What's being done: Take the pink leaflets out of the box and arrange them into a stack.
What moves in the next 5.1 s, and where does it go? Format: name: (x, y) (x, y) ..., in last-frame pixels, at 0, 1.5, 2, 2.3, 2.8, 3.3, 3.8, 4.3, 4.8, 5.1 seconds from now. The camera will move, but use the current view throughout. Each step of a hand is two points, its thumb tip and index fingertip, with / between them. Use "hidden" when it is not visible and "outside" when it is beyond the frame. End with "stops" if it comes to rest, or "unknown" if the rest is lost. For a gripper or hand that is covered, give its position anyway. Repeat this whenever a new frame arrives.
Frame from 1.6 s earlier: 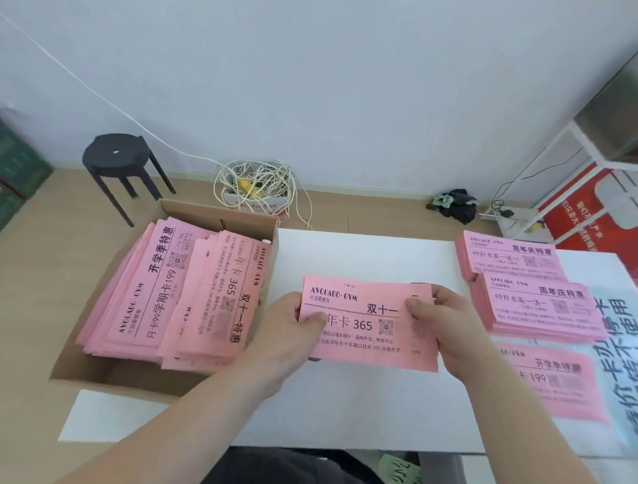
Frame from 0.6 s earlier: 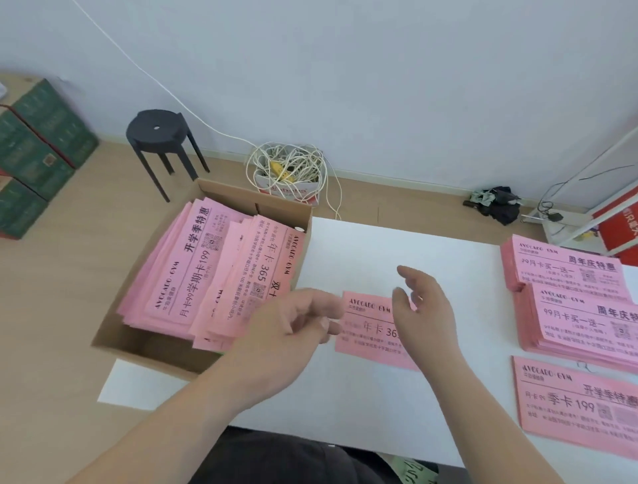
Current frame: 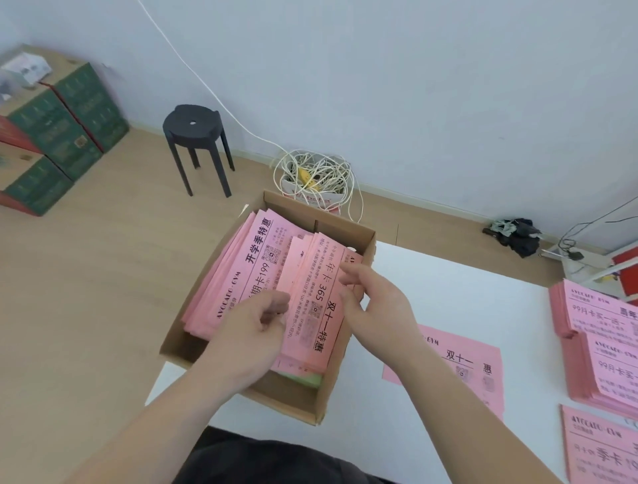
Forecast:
pink 365 leaflet: (451, 367) (451, 367) (451, 367) (451, 367) (475, 371) hidden hidden hidden hidden hidden
pink 365 leaflet: (319, 301) (364, 281) (496, 387) (479, 405) (452, 369) (459, 372) (474, 380) (492, 371) (490, 366) (487, 368)
left hand: (281, 318)/(292, 292) (337, 287)/(352, 279) (436, 347)/(420, 316) (424, 391)/(437, 392) (406, 360)/(392, 337) (428, 365)/(431, 360) (437, 373)/(453, 354) (445, 369)/(449, 345) (425, 352)/(439, 348) (422, 355)/(430, 350)
right hand: (346, 290)/(339, 264) (404, 275)/(391, 264) (509, 351)/(499, 353) (473, 366)/(465, 363) (485, 375)/(484, 354) (493, 380)/(490, 360) (509, 392)/(536, 351) (539, 388)/(546, 378) (553, 361)/(544, 375) (519, 373)/(530, 367)

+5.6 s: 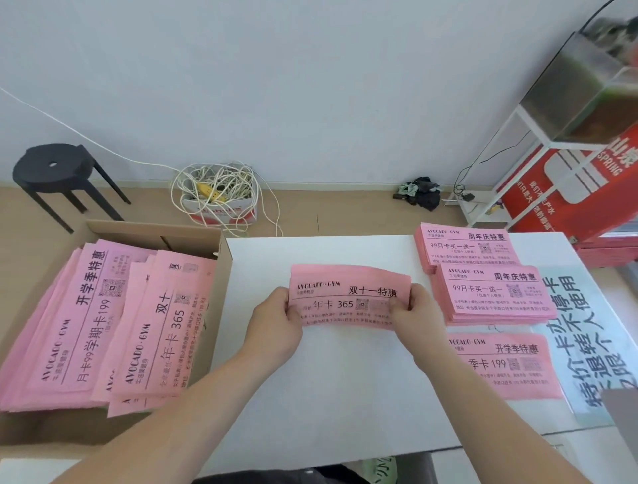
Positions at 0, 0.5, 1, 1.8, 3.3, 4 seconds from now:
pink 365 leaflet: (350, 297) (373, 253) (370, 248) (370, 254) stops
bunch of pink 365 leaflets: (162, 327) (162, 327) (162, 327) (162, 327) (189, 321) (189, 323)
left hand: (291, 305)/(298, 305) (334, 256)/(334, 256) (339, 253)/(322, 234) (347, 274)/(341, 235) (93, 377)/(115, 343) (94, 378)/(108, 343)
right hand: (398, 300)/(396, 301) (412, 247)/(410, 231) (392, 265)/(398, 219) (384, 275)/(374, 226) (153, 339)/(128, 315) (182, 325)/(163, 318)

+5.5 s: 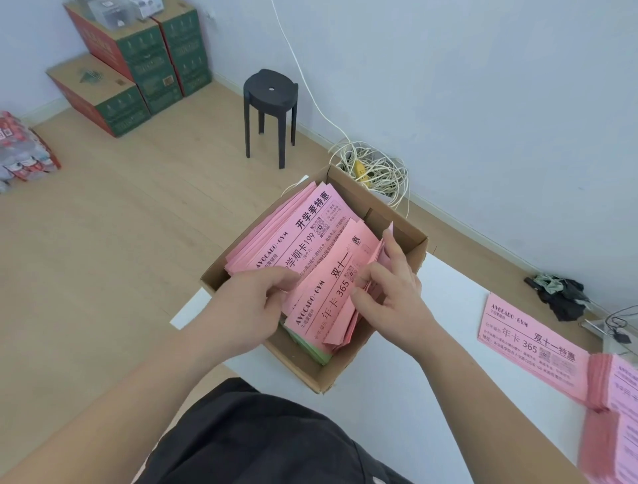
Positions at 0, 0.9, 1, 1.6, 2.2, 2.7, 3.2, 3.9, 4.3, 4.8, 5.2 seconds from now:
bunch of pink 365 leaflets: (335, 289) (358, 281) (353, 285) (406, 261) (490, 400) (485, 396) (484, 395) (494, 383) (508, 368) (525, 339) (523, 340)
left hand: (279, 291)/(301, 273) (362, 322)/(341, 279) (348, 314)/(341, 276) (365, 251)/(400, 249) (470, 377)/(478, 376) (442, 375)/(448, 374) (451, 376)/(475, 352) (459, 358)/(475, 359) (474, 340)/(491, 338) (505, 305)/(519, 295) (499, 312)/(493, 280)
right hand: (353, 292)/(357, 293) (364, 279)/(338, 269) (368, 279)/(347, 249) (449, 272)/(448, 236) (548, 434)/(548, 427) (554, 440)/(566, 435) (545, 443)/(560, 431) (567, 432)/(567, 408) (592, 414)/(590, 376) (597, 354)/(600, 329) (539, 355)/(562, 313)

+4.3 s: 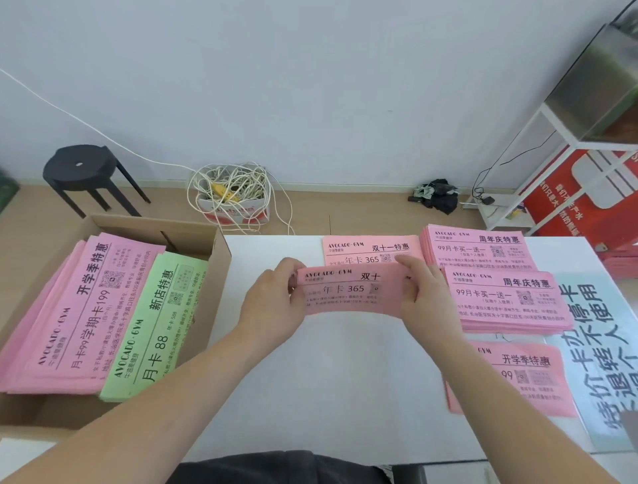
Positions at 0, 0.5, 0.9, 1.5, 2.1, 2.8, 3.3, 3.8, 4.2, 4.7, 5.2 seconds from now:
bunch of pink 365 leaflets: (353, 289) (369, 256) (367, 259) (366, 260) (368, 258) (368, 264) (369, 260) (371, 257) (380, 257) stops
bunch of pink 199 leaflets: (88, 312) (88, 312) (88, 312) (88, 312) (88, 312) (88, 312) (88, 312) (88, 312) (88, 312) (118, 306) (117, 303)
left hand: (297, 289)/(305, 279) (326, 240)/(330, 226) (328, 248)/(314, 226) (340, 273)/(327, 246) (333, 274)/(327, 251) (339, 280)/(342, 236) (333, 264)/(324, 237) (318, 259)/(324, 240) (208, 271)/(216, 250) (17, 358)/(37, 324) outside/(13, 322)
right hand: (412, 284)/(397, 257) (409, 234)/(404, 213) (372, 262)/(372, 219) (363, 277)/(353, 234) (359, 270)/(350, 242) (380, 279)/(368, 235) (374, 267)/(368, 234) (359, 259)/(358, 241) (249, 246)/(241, 249) (116, 295)/(107, 286) (143, 297)/(110, 273)

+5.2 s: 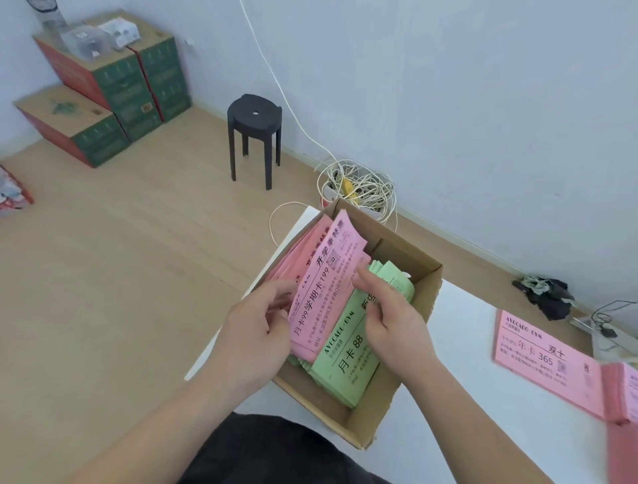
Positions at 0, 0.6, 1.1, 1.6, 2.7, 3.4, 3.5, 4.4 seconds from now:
bunch of pink 199 leaflets: (324, 284) (340, 290) (355, 269) (338, 287) (352, 285) (444, 330) (468, 356) (513, 438)
left hand: (274, 309)/(308, 285) (277, 323)/(294, 299) (312, 370)/(356, 343) (287, 330)/(309, 295) (338, 341)/(355, 310) (416, 309)/(454, 302) (451, 333)/(485, 327) (485, 429)/(496, 423)
right hand: (374, 303)/(358, 268) (359, 313)/(346, 295) (361, 321)/(338, 280) (354, 321)/(340, 272) (359, 315)/(340, 288) (521, 334)/(537, 290) (556, 383)/(571, 352) outside

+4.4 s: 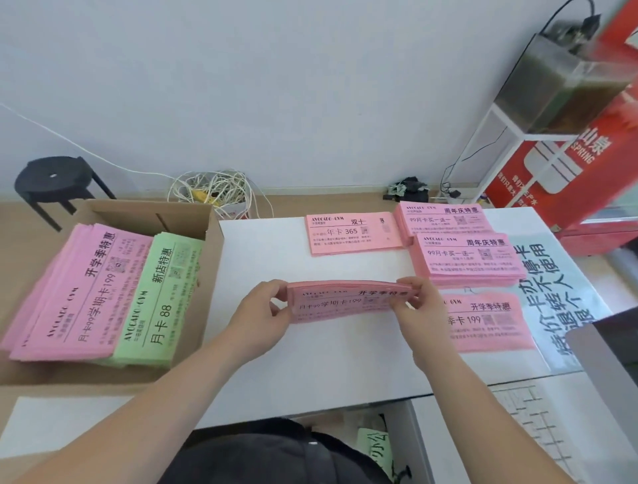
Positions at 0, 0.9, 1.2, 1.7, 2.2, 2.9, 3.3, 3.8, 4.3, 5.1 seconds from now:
bunch of pink 199 leaflets: (349, 299) (353, 290) (349, 283) (345, 275) (352, 278) (479, 311) (471, 316) (472, 318) (473, 317) (474, 313)
left hand: (293, 303)/(298, 294) (295, 293)/(304, 288) (293, 288)/(302, 284) (290, 279)/(296, 277) (300, 268)/(310, 268) (436, 306)/(442, 306) (428, 322)/(422, 308) (433, 335)/(430, 316) (446, 355)/(437, 292) (448, 346)/(429, 291)
right hand: (396, 296)/(399, 282) (399, 292)/(393, 282) (395, 293)/(389, 282) (389, 289)/(385, 278) (404, 278)/(404, 272) (529, 306)/(529, 295) (497, 319)/(529, 297) (469, 351)/(499, 292) (467, 353)/(494, 284) (470, 343)/(493, 289)

